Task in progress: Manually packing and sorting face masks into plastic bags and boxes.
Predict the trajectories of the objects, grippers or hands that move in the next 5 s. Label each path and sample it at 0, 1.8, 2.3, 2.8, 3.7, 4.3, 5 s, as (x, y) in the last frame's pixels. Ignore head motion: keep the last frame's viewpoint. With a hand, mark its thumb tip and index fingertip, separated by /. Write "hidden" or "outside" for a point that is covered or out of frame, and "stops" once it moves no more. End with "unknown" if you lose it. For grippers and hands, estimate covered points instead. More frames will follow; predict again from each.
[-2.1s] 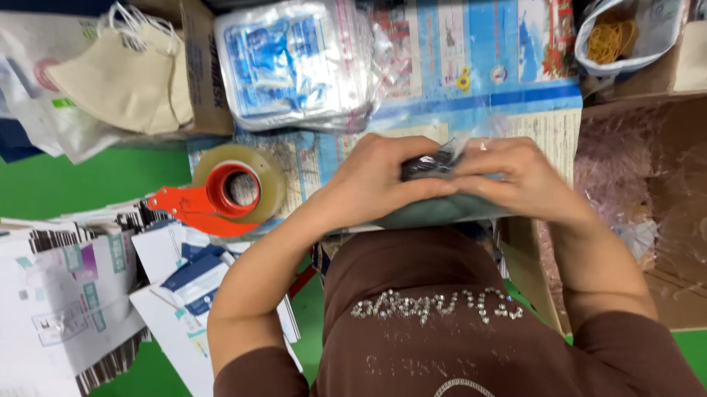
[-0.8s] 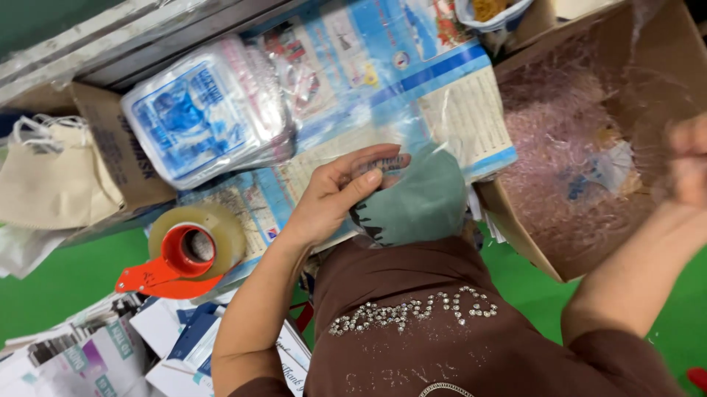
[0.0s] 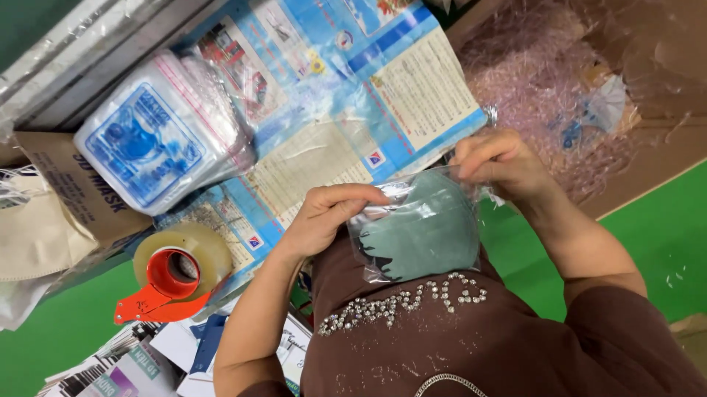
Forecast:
stack of green face masks: hidden outside outside outside outside (314, 114) (334, 128)

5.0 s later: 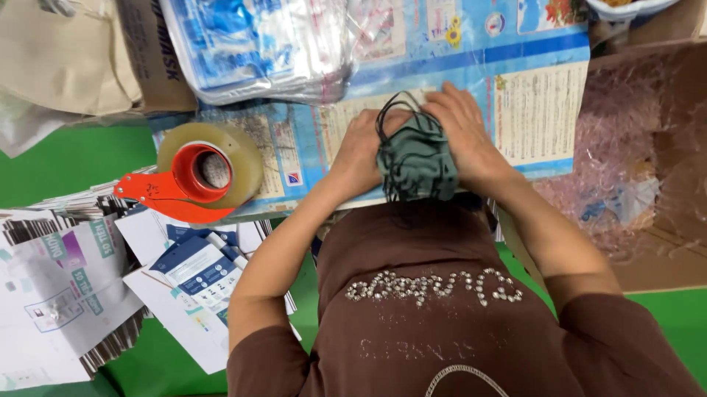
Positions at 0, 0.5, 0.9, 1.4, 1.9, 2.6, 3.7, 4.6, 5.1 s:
stack of green face masks: (418, 158) (426, 170) (413, 192) outside (377, 55) (396, 178) (395, 156) (424, 156) (449, 194)
clear plastic bag: hidden hidden hidden (249, 30) (290, 74) (395, 167) (395, 138) (425, 146) (450, 182)
left hand: (409, 165)/(414, 122) (403, 173)/(429, 140) (405, 169)/(423, 151) (275, 9)/(269, 10) (313, 115)/(312, 103) (398, 180)/(394, 121) (392, 132)/(394, 92) (399, 122)/(415, 89) (417, 148)/(443, 116)
right hand: (432, 161)/(433, 110) (425, 153)/(420, 117) (418, 164)/(400, 118) (334, 38)/outside (361, 100)/(359, 76) (421, 162)/(414, 142) (419, 128)/(421, 100) outside (504, 164)/(501, 133)

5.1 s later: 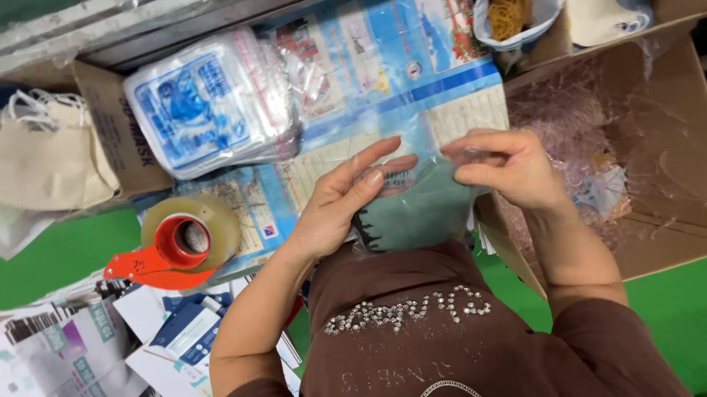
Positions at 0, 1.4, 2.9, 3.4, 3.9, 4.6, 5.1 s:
stack of green face masks: (415, 210) outside stops
clear plastic bag: (415, 198) outside stops
stack of green face masks: hidden hidden outside outside outside (319, 35) (355, 126)
left hand: (377, 174)/(397, 143) (240, 189)/(231, 173) (372, 177)/(375, 169) (370, 179)/(372, 170) (361, 174)/(362, 168) (278, 138)/(298, 90) (340, 138)/(333, 122)

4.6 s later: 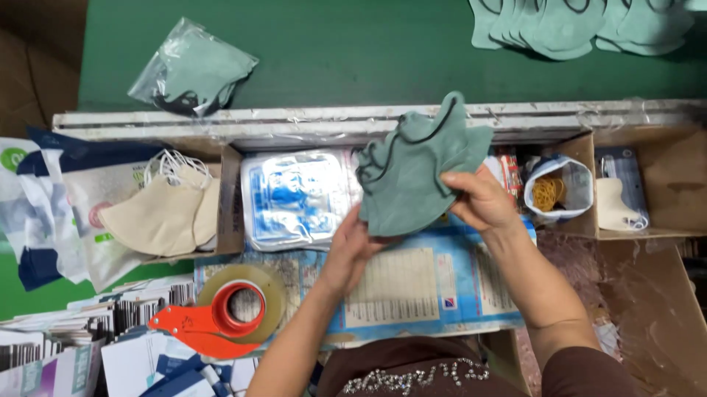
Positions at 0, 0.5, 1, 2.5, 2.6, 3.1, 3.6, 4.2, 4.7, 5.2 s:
stack of green face masks: (418, 171) (415, 232) (415, 251) (415, 248) (418, 253) (416, 258) (428, 267) (432, 241) (421, 268) (433, 278)
left hand: (365, 228)/(376, 198) (394, 239)/(387, 225) (401, 258)/(396, 248) (394, 254)/(394, 237) (391, 256)/(395, 235) (414, 280)/(407, 231) (405, 314)/(411, 280) (367, 228)/(414, 250) (402, 279)/(419, 251) (417, 286)/(430, 252)
right hand: (448, 175)/(435, 149) (467, 151)/(467, 128) (388, 83)/(405, 68) (438, 246)/(436, 225) (439, 252)/(442, 234) (413, 286)/(412, 246) (436, 297)/(442, 271) (440, 274)/(440, 244) (423, 272)/(426, 237) (427, 268)/(426, 238)

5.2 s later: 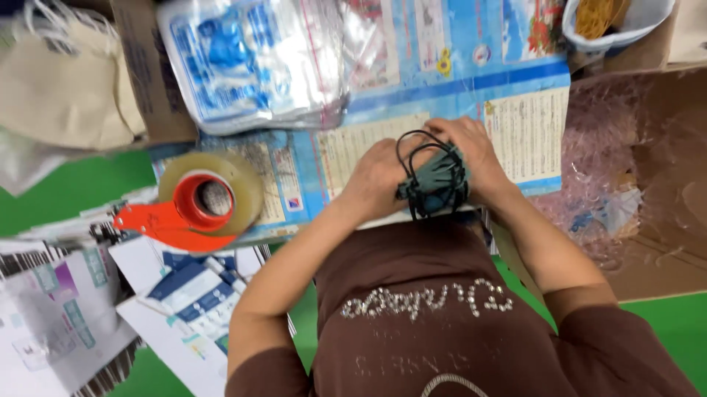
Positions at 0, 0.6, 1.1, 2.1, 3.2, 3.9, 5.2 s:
stack of green face masks: (435, 180) (427, 205) (425, 124) (407, 78) (411, 183) (402, 154) (424, 205)
clear plastic bag: hidden hidden hidden (302, 111) (411, 171) (396, 140) (422, 198)
left hand: (417, 185)/(434, 145) (428, 193)/(443, 163) (359, 147)/(365, 122) (346, 144)/(339, 118) (428, 174)/(421, 93) (394, 150)/(391, 142) (416, 174)/(399, 107)
right hand: (432, 161)/(432, 123) (413, 183)/(412, 131) (409, 124)/(406, 92) (378, 117)/(376, 93) (425, 187)/(410, 169) (499, 114)/(519, 103) (409, 146)/(408, 122)

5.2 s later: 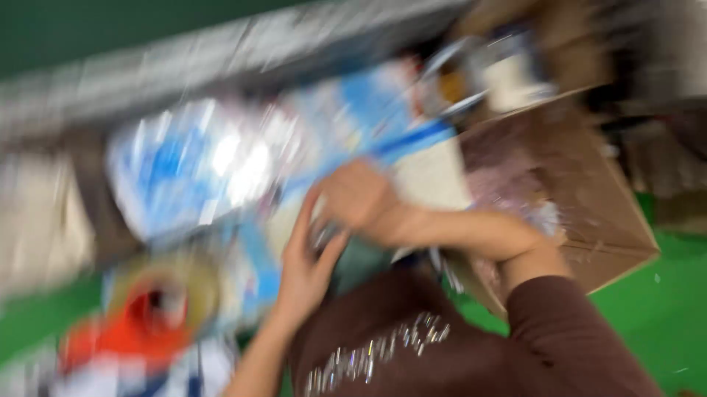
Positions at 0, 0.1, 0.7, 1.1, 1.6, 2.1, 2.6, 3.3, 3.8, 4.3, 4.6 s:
stack of green face masks: (359, 259) (356, 253) (364, 231) (390, 252) (377, 269) (369, 280) (368, 287) (363, 260) outside stops
clear plastic bag: (356, 254) (353, 249) (362, 220) (388, 245) (376, 264) (369, 278) (367, 285) (363, 257) outside stops
left hand: (345, 236)/(316, 188) (339, 233)/(308, 186) (339, 215)/(343, 191) (366, 229)/(371, 207) (338, 242)/(352, 225) (324, 262)/(333, 246) (313, 277)/(322, 281) (308, 275)/(300, 269) (212, 175)/(192, 153) (257, 217)/(257, 204) (232, 202)/(201, 164)
right hand: (331, 215)/(324, 197) (329, 206)/(322, 189) (495, 194)/(496, 190) (429, 233)/(421, 213) (401, 232)/(392, 225) (402, 247)/(390, 234) (405, 248)/(398, 250) (390, 204)/(377, 181) (221, 30)/outside outside outside

